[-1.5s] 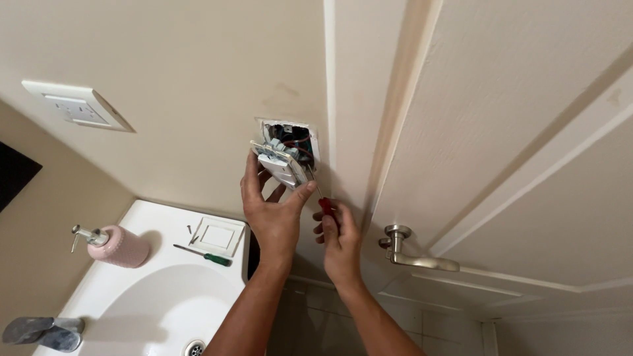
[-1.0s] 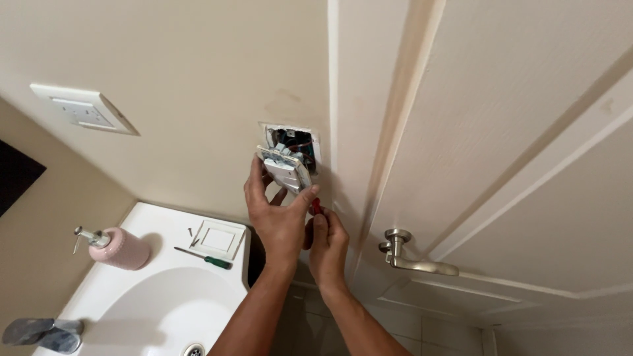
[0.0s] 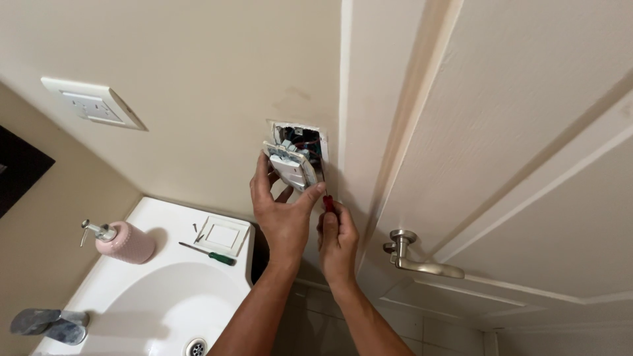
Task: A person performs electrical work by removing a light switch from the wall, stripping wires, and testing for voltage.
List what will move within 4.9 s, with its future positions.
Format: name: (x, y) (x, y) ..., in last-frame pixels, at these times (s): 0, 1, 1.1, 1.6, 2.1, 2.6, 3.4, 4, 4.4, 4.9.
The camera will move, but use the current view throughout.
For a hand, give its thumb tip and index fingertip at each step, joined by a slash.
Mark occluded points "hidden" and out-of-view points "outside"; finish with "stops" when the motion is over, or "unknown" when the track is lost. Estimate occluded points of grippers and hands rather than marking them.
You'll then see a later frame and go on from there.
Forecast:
white light switch module: (290, 167) (299, 163) (300, 163) (302, 160) (302, 160) (311, 157) (314, 152) (309, 154) (310, 154) (302, 159)
red-handled screwdriver: (327, 201) (337, 222) (340, 229) (355, 230) (344, 192) (345, 186) (352, 178) (350, 156) (353, 162) (366, 206)
left hand: (323, 187)/(258, 155) (327, 179)/(266, 151) (330, 178)/(267, 150) (331, 176)/(269, 147) (321, 187)/(267, 145) (288, 192)/(270, 141) (282, 166)/(277, 140) (285, 165)/(285, 137) (282, 171)/(280, 136) (333, 178)/(264, 142)
right hand: (331, 213)/(319, 206) (336, 237)/(335, 222) (340, 243)/(339, 229) (337, 234)/(341, 239) (327, 189)/(329, 192) (327, 185)/(331, 189) (336, 178)/(343, 178) (336, 155)/(345, 157) (338, 163)/(345, 159) (348, 197)/(354, 184)

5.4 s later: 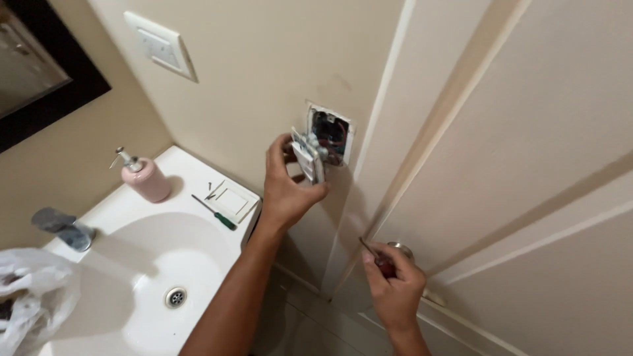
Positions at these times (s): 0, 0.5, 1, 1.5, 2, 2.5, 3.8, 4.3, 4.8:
white light switch module: (308, 158) (281, 174) (266, 169) (262, 169) (260, 159) (260, 158) (253, 156) stops
red-handled screwdriver: (381, 260) (371, 260) (376, 223) (352, 192) (326, 181) (318, 184) (336, 197) (393, 282) (380, 248)
bundle of colored electrical wires: (330, 136) (330, 136) (330, 136) (323, 141) (312, 138) stops
left hand: (325, 184)/(292, 135) (288, 197)/(278, 147) (258, 189)/(278, 149) (254, 191)/(271, 148) (250, 177)/(270, 138) (252, 175)/(272, 140) (242, 173)/(260, 132) (240, 176)/(262, 133) (242, 174)/(266, 138)
right hand: (366, 254)/(369, 246) (370, 272)/(374, 254) (379, 239)/(387, 222) (359, 204)/(363, 190) (338, 193)/(337, 176) (324, 202)/(328, 184) (341, 213)/(344, 197) (394, 278)/(398, 295) unknown

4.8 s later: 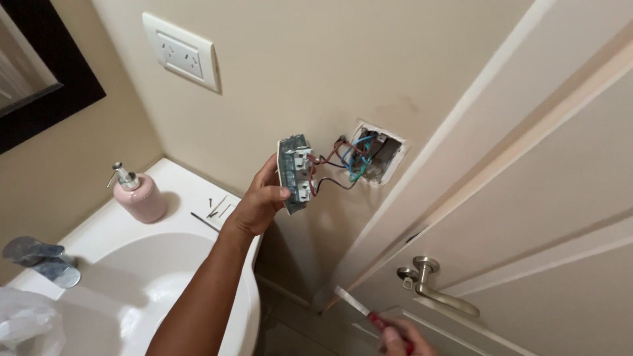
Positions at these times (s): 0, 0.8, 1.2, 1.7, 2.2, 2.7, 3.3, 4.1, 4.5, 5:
white light switch module: (295, 173) (293, 172) (294, 171) (294, 171) (292, 167) (290, 166) (302, 167) (291, 165) (283, 168) (287, 179)
red-handled screwdriver: (416, 262) (397, 206) (399, 207) (382, 207) (381, 202) (385, 206) (402, 214) (377, 195) (399, 189) (398, 192)
bundle of colored electrical wires: (355, 156) (371, 163) (378, 161) (358, 158) (358, 157) (356, 157) (360, 161) (358, 156) (377, 159) (378, 162)
left hand: (290, 193)/(304, 154) (291, 195)/(299, 147) (291, 195)/(297, 146) (291, 193)/(297, 145) (291, 190)/(296, 141) (290, 191)/(293, 139) (300, 194)/(297, 136) (290, 183)/(289, 138) (281, 178)/(285, 143) (283, 190)/(290, 154)

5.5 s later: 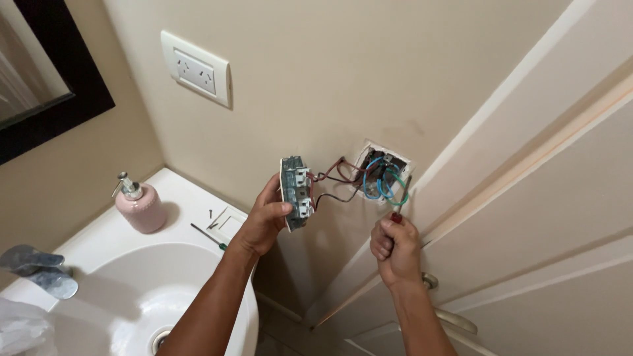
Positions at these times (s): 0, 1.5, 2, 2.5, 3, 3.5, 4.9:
white light switch module: (296, 192) (297, 181) (297, 186) (311, 196) (324, 204) (338, 207) hidden
red-handled screwdriver: (397, 218) (410, 190) (345, 203) (366, 271) (403, 316) outside outside
bundle of colored electrical wires: (383, 180) (380, 164) (354, 172) (366, 177) (366, 177) (366, 177) hidden
left hand: (293, 205)/(299, 167) (292, 196)/(302, 158) (290, 202)/(304, 169) (309, 213)/(312, 171) (332, 231)/(313, 194) outside outside
right hand: (382, 220)/(389, 232) (409, 200)/(411, 184) (339, 215)/(347, 193) (363, 276)/(368, 260) (402, 326)/(401, 304) outside outside

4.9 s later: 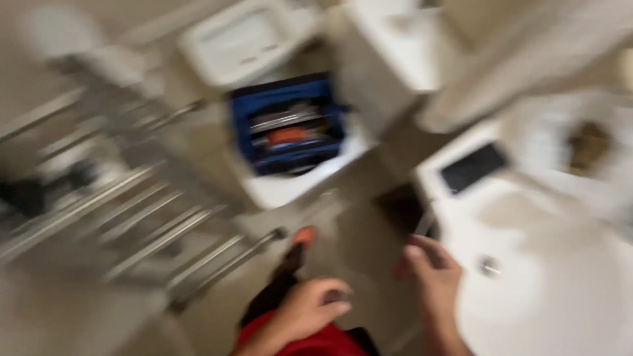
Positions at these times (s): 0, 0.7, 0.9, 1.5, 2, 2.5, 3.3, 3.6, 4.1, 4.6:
red-handled screwdriver: (410, 247) (609, 138) (563, 150) hidden hidden hidden hidden hidden hidden hidden
red and black wire stripper: hidden hidden hidden hidden hidden (260, 150) hidden hidden hidden (273, 184)
flat clear plastic tool package: (285, 118) (285, 118) (285, 118) (285, 118) (285, 118) (299, 108) (302, 114) (289, 128) stops
orange plastic case: (287, 136) (287, 136) (287, 136) (287, 136) (287, 136) (287, 136) (285, 137) (291, 157) (297, 146) (306, 143)
left hand: (347, 305)/(350, 292) (346, 263)/(350, 256) (345, 258)/(349, 248) (315, 216)/(328, 212) (270, 144)/(273, 142) (273, 114)/(274, 118) (272, 118)/(273, 121) (268, 154)/(269, 161) (273, 173)/(274, 179) (268, 161)/(264, 166)
right hand: (413, 247)/(414, 238) (564, 158)/(566, 159) (552, 157)/(551, 162) (391, 197)/(388, 187) (308, 142)/(306, 137) (299, 148)/(299, 144) (297, 141)/(295, 126) (310, 152)/(310, 150) (316, 145)/(314, 149) (305, 153)/(308, 157)

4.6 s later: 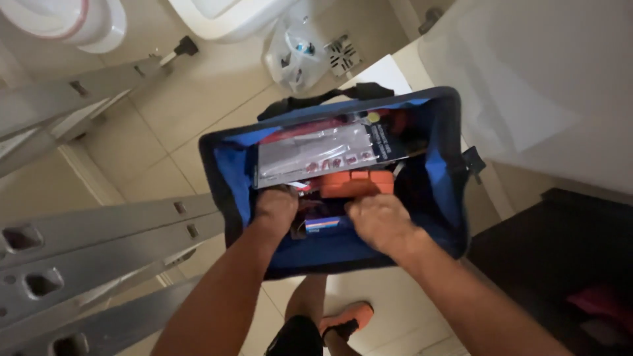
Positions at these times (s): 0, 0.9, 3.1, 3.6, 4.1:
red and black wire stripper: (300, 220) (315, 207) hidden hidden outside
small blue cardboard box: (326, 224) (348, 237) hidden hidden hidden
left hand: (290, 185)/(284, 192) (303, 227)/(313, 190) unknown
right hand: (356, 211)/(359, 215) (377, 235)/(345, 202) unknown

